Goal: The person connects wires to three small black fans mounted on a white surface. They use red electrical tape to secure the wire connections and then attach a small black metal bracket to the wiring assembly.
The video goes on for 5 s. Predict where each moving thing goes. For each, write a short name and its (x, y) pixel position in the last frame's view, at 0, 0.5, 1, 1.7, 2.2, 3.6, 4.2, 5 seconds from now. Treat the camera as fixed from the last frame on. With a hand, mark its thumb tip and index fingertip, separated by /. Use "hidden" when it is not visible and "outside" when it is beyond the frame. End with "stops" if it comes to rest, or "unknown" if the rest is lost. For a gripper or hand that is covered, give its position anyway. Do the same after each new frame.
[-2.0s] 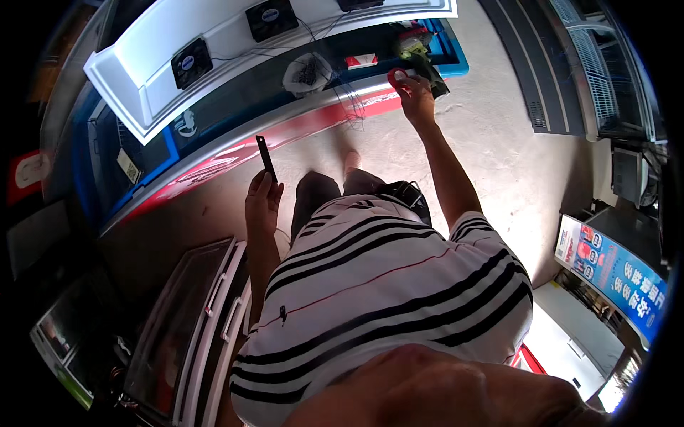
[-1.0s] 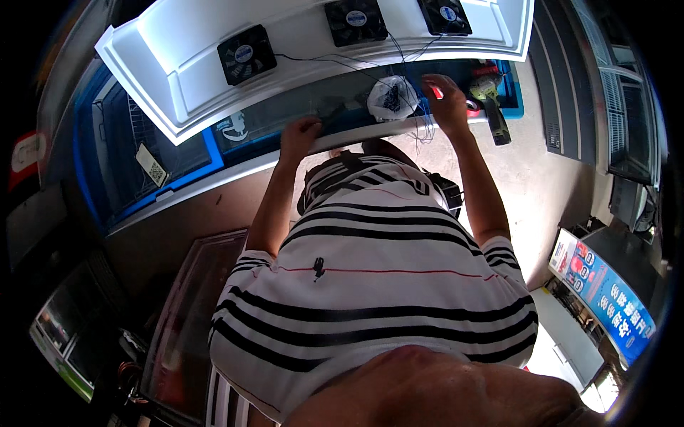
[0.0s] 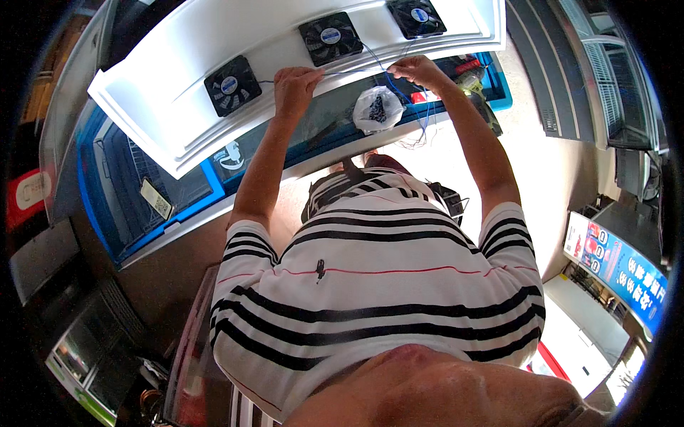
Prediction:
bunch of blue and black fan wires: (390, 79) (397, 80) (393, 80) (406, 81) (407, 79) (398, 66) (400, 73) (407, 79)
left hand: (318, 78)/(320, 71) (348, 65)/(353, 61) (361, 55)/(364, 53) (369, 50)/(371, 50) (369, 51)/(369, 51) (374, 50)/(375, 47) (382, 53)/(379, 47) (381, 50)/(377, 47)
right hand: (392, 69)/(391, 70) (423, 57)/(425, 58) (454, 76)/(453, 82) (497, 165)/(490, 171) (549, 244)/(547, 242) (400, 54)/(398, 52) (360, 80)/(361, 75) (485, 190)/(477, 198)

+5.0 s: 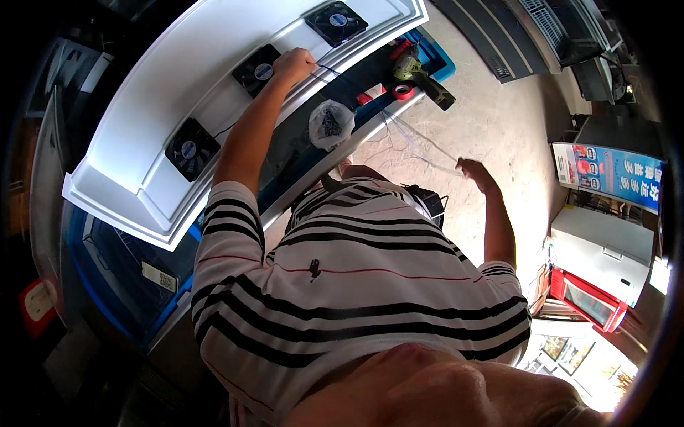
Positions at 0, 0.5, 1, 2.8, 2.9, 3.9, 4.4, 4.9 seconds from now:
bunch of blue and black fan wires: (351, 83) (351, 80) (336, 70) (320, 60) (320, 60) (315, 62) stops
left hand: (316, 66)/(311, 65) (320, 65)/(313, 63) (316, 65)/(308, 63) (307, 71)/(307, 71) (307, 71)/(307, 71) (310, 72)/(309, 68) (248, 116)/(244, 114) (256, 112)/(253, 111)
right hand: (460, 159)/(456, 169) (471, 194)/(478, 196) (338, 70)/(338, 64) (325, 57)/(323, 56) (326, 58)/(324, 56) (318, 61)/(315, 60) stops

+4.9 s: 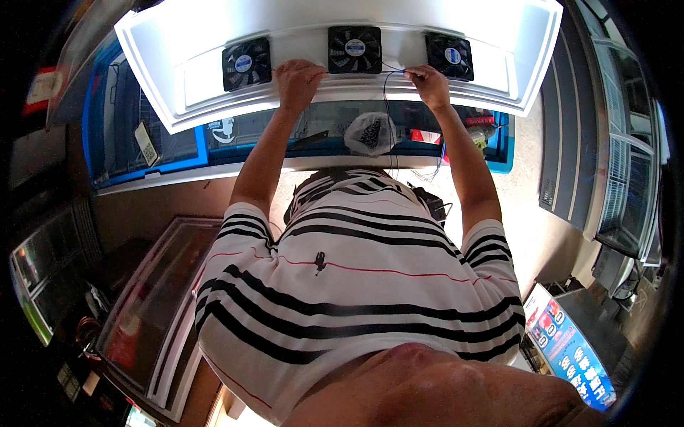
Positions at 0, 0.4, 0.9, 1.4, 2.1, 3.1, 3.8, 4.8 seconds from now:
left hand: (323, 74)/(321, 71) (329, 75)/(321, 71) (337, 77)/(325, 67) (355, 74)/(342, 52) (386, 69)/(387, 67) (391, 66)/(392, 63) (392, 71)/(387, 70) (398, 72)/(396, 67)

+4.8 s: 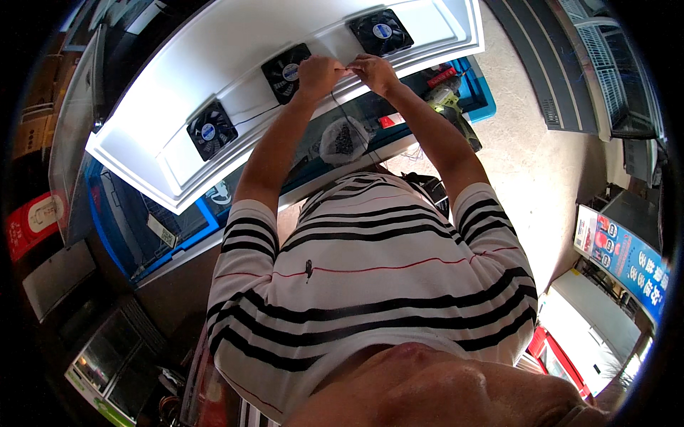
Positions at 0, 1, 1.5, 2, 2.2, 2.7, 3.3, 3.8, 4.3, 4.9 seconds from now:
red electrical tape roll: hidden (428, 123) (428, 123) (412, 90) (403, 90) (393, 91) (374, 128) (412, 114) (410, 120) (410, 120)
bunch of blue and black fan wires: (346, 69) (378, 71) (376, 71) (370, 77) (367, 78) (359, 83) (347, 90) (359, 88) (351, 85) (350, 73)
left hand: (344, 72)/(339, 68) (342, 69)/(340, 67) (342, 69)/(341, 68) (356, 72)/(352, 60) (392, 87)/(390, 69) (383, 88)/(384, 79) (365, 119)/(366, 121) (366, 74)/(357, 70) (360, 66)/(360, 66) (357, 64)/(354, 63)
right hand: (354, 71)/(348, 66) (450, 65)/(443, 50) (434, 132)/(431, 122) (413, 107)/(407, 96) (405, 109)/(404, 94) (396, 108)/(399, 96) (380, 141)/(376, 128) (408, 121)/(415, 104) (351, 95)/(358, 82) (348, 78)/(344, 72)

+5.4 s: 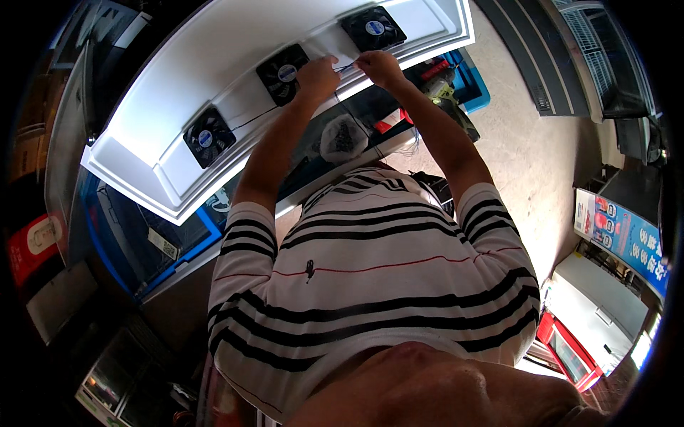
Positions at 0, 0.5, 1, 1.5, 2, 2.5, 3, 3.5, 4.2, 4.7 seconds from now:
bunch of blue and black fan wires: (348, 66) (350, 65) (342, 67) (340, 69) (338, 70) (338, 70) (339, 70) (340, 68) (341, 65) (369, 74)
left hand: (340, 70)/(334, 66) (330, 68)/(329, 69) (333, 71)/(334, 72) (316, 84)/(309, 76) (280, 111)/(276, 108) (275, 104)/(272, 100) (341, 74)/(330, 71) (332, 73)/(329, 69) stops
right hand: (354, 64)/(359, 62) (354, 63)/(358, 61) (350, 68)/(345, 66) (346, 68)/(345, 66) (345, 69)/(344, 67) (344, 70)/(344, 68) (344, 69)/(342, 66) (343, 70)/(338, 64) (345, 66)/(339, 65) (398, 90)/(395, 90)

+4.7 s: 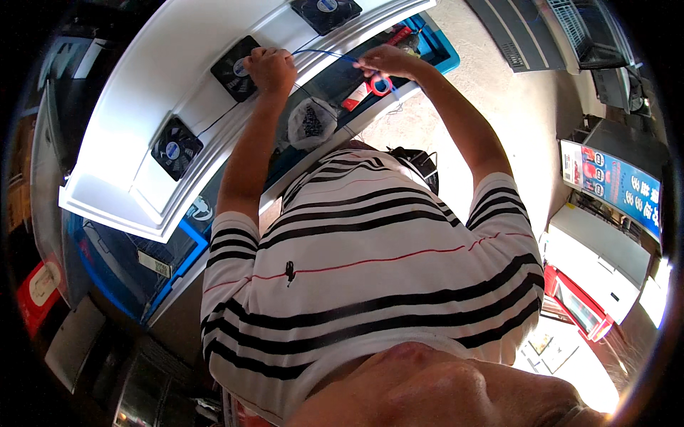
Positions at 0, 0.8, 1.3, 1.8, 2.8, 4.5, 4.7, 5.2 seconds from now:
red electrical tape roll: (381, 84) (378, 71) (391, 57) (394, 58) (395, 68) (387, 65) (368, 75) (319, 71)
bunch of blue and black fan wires: (328, 52) (321, 52) (324, 53) (324, 55) (324, 54) (323, 54) (321, 53) (298, 51)
small red and white box: (357, 96) (357, 96) (363, 62) (379, 77) (378, 55) (371, 78) (367, 86) hidden
right hand: (361, 63)/(358, 65) (379, 76)/(381, 57) (392, 67)/(385, 48) (393, 68)/(390, 54) (389, 76)/(397, 60) (378, 77)/(383, 55) (356, 66)/(351, 64) (300, 54)/(304, 64)

